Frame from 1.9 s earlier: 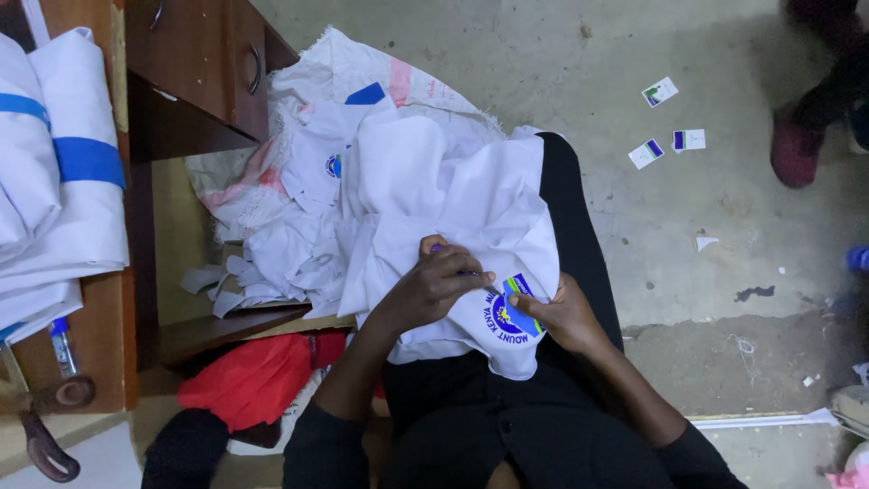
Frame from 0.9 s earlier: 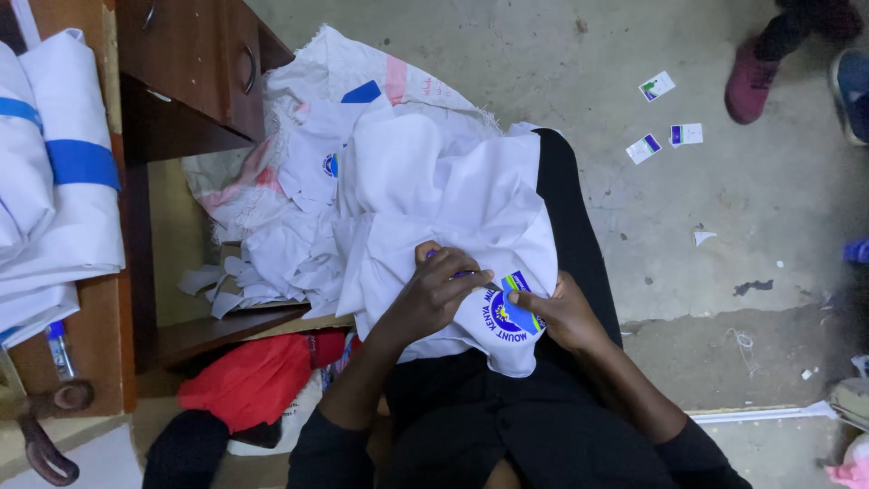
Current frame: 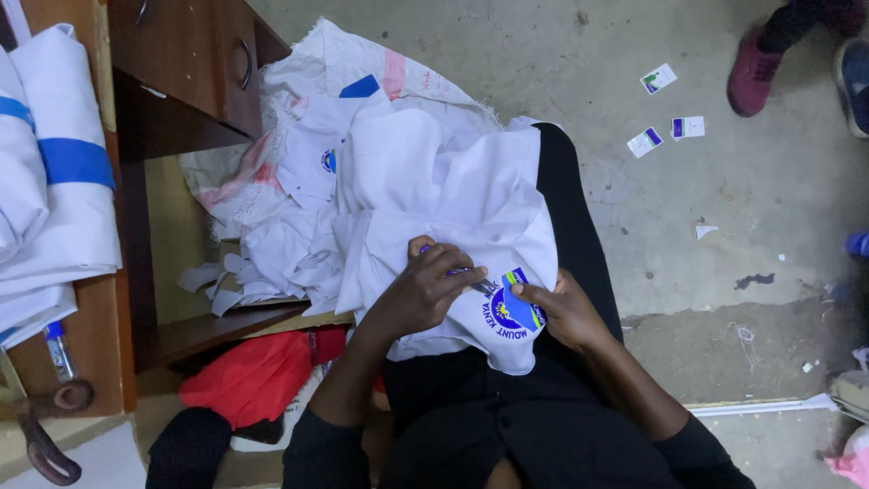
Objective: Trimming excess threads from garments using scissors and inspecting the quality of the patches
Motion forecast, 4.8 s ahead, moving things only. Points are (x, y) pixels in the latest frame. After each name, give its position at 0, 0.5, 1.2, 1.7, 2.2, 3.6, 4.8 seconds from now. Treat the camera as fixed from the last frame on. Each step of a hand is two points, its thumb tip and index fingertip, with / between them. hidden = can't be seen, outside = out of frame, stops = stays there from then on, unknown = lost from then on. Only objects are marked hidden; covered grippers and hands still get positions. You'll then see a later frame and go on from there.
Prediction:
small purple thread snips: (467, 276) (470, 274) (468, 273) (462, 276) (456, 307) (454, 295) (459, 291)
left hand: (466, 285)/(482, 277) (472, 283)/(484, 277) (473, 283)/(484, 274) (469, 286)/(481, 276) (466, 315)/(472, 288) (464, 300)/(467, 274) (466, 292)/(469, 276)

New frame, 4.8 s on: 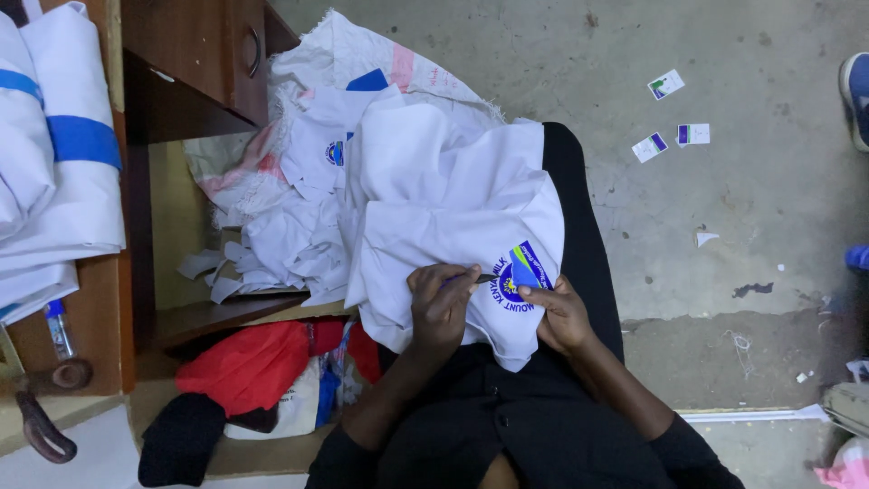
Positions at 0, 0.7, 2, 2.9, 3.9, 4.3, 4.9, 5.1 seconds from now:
small purple thread snips: (470, 281) (486, 332) (479, 327) (477, 324) (489, 331) (492, 326) stops
left hand: (477, 283)/(481, 267) (495, 338)/(491, 308) (487, 330)/(488, 309) (487, 326)/(483, 306) (498, 335)/(496, 311) (501, 331)/(497, 305) stops
right hand: (520, 291)/(519, 277) (530, 264)/(529, 285) (523, 271)/(511, 278) (525, 269)/(515, 277) (534, 262)/(526, 280) stops

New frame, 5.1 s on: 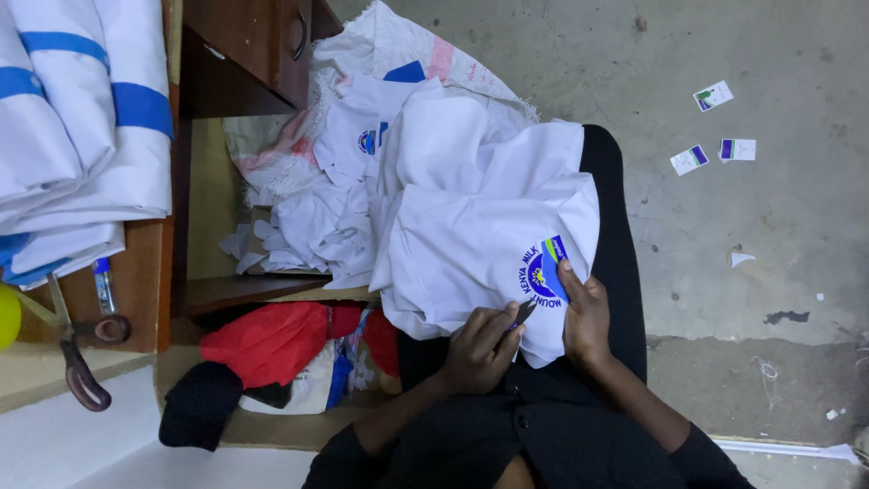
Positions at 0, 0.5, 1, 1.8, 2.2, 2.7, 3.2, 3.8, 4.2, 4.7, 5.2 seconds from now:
small purple thread snips: (516, 322) (519, 322) (520, 283) (521, 286) (518, 285) (532, 294) (526, 300) (533, 330) (538, 329) (533, 321) (530, 321)
left hand: (521, 325)/(517, 304) (524, 332)/(522, 306) (522, 296)/(542, 285) (523, 298)/(538, 290) (523, 295)/(531, 294) (535, 307)/(549, 296) (534, 312)/(548, 291) (537, 339)/(548, 311) (541, 335)/(553, 313) (538, 328)/(548, 309) (537, 326)/(546, 309)
right hand: (562, 264)/(555, 276) (572, 260)/(551, 281) (573, 269)/(551, 306) (576, 277)/(555, 303) (574, 279)/(554, 305) (588, 280)/(555, 322) (576, 292)/(555, 305) (568, 283)/(573, 324) stops

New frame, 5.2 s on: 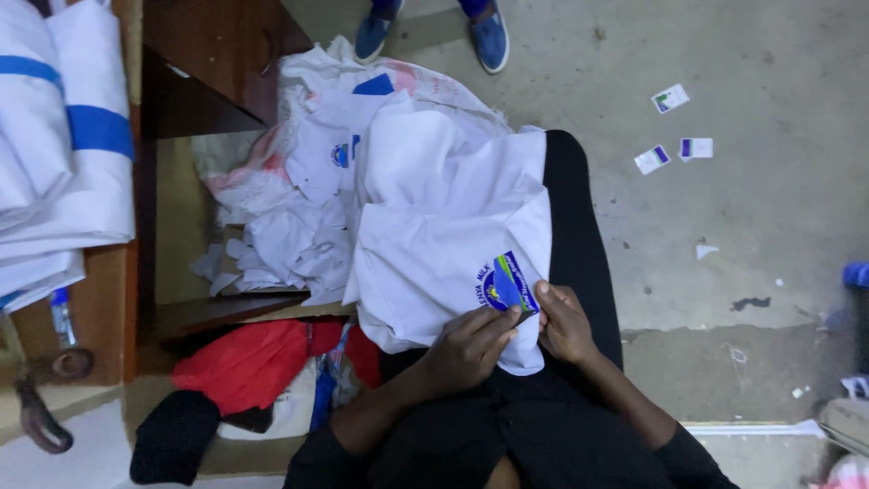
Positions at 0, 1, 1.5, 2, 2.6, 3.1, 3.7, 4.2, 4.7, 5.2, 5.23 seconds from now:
small purple thread snips: (506, 327) (506, 330) (503, 332) (510, 330) (495, 317) (491, 315) (494, 309) (488, 314) (493, 315) stops
left hand: (513, 332)/(522, 315) (510, 336)/(515, 312) (508, 338)/(514, 318) (513, 334)/(520, 314) (495, 319)/(506, 300) (497, 317)/(507, 303) (495, 314)/(505, 300) (494, 319)/(497, 296) (497, 321)/(500, 296) (504, 320)/(502, 293) (504, 321)/(503, 295)
right hand: (544, 284)/(546, 325) (544, 286)/(545, 328) (543, 288)/(544, 330) (525, 279)/(520, 287) (524, 281)/(519, 293) (524, 284)/(517, 291) (525, 281)/(518, 292) (526, 281)/(517, 276) stops

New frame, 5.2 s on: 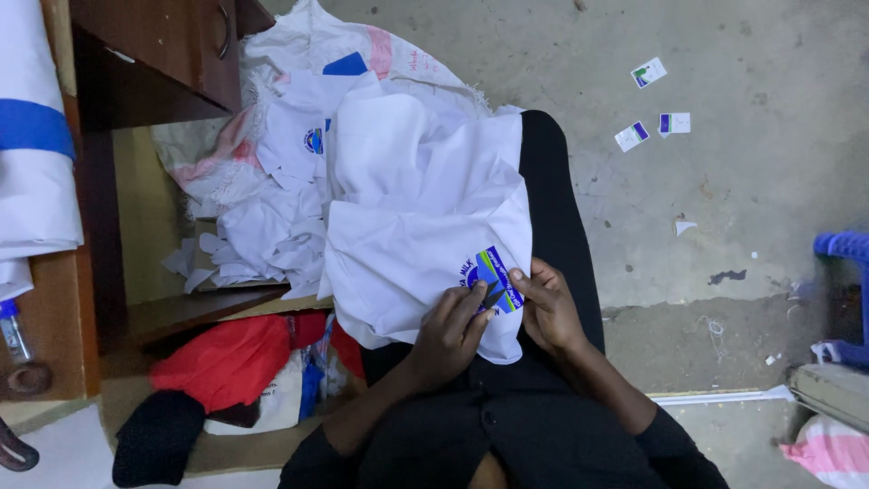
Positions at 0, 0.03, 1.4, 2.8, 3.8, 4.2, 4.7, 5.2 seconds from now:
small purple thread snips: (482, 310) (482, 309) (486, 307) (481, 297) (476, 294) (468, 271) (469, 271) (478, 270)
left hand: (490, 312)/(488, 284) (491, 313)/(489, 286) (492, 309)/(489, 285) (489, 303)/(490, 279) (482, 299)/(483, 278) (470, 280)/(471, 251) (474, 277)/(473, 252) (481, 276)/(479, 255)
right hand: (512, 271)/(503, 270) (512, 271)/(502, 269) (517, 271)/(506, 266) (506, 276)/(520, 292) (504, 277)/(502, 276) (502, 285)/(507, 268) (501, 253)/(510, 239) (514, 249)/(511, 251)

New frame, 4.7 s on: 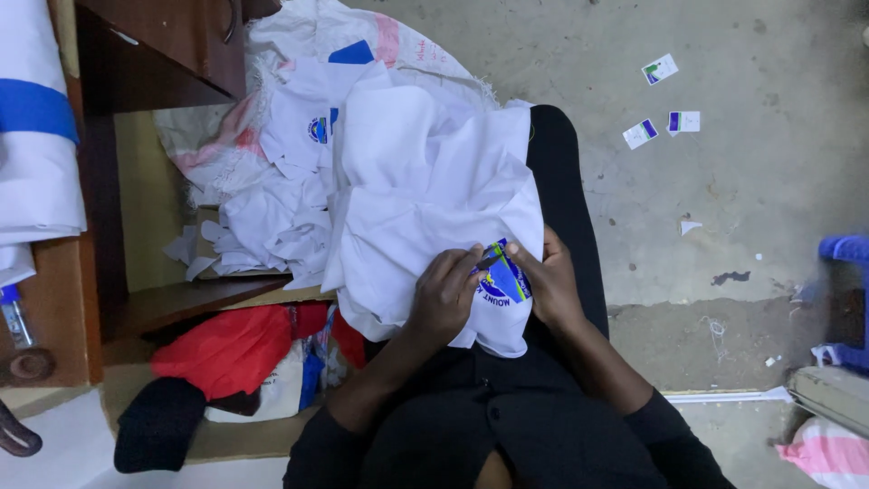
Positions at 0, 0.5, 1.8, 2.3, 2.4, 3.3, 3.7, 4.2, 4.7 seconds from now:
small purple thread snips: (478, 268) (487, 267) (492, 262) (492, 261) (492, 260) (501, 254) (500, 246) stops
left hand: (483, 274)/(482, 249) (490, 273)/(489, 251) (493, 268)/(498, 247) (493, 269)/(496, 248) (492, 268)/(494, 247) (508, 254)/(514, 230) (510, 242)/(508, 240) (509, 243)/(513, 240) (508, 240)/(511, 248)
right hand: (511, 250)/(520, 236) (524, 246)/(521, 248) (523, 252)/(521, 259) (521, 254)/(526, 251) (521, 254)/(533, 239) (540, 236)/(547, 226) (548, 234)/(554, 225) (541, 238)/(547, 227) (537, 240)/(542, 231)

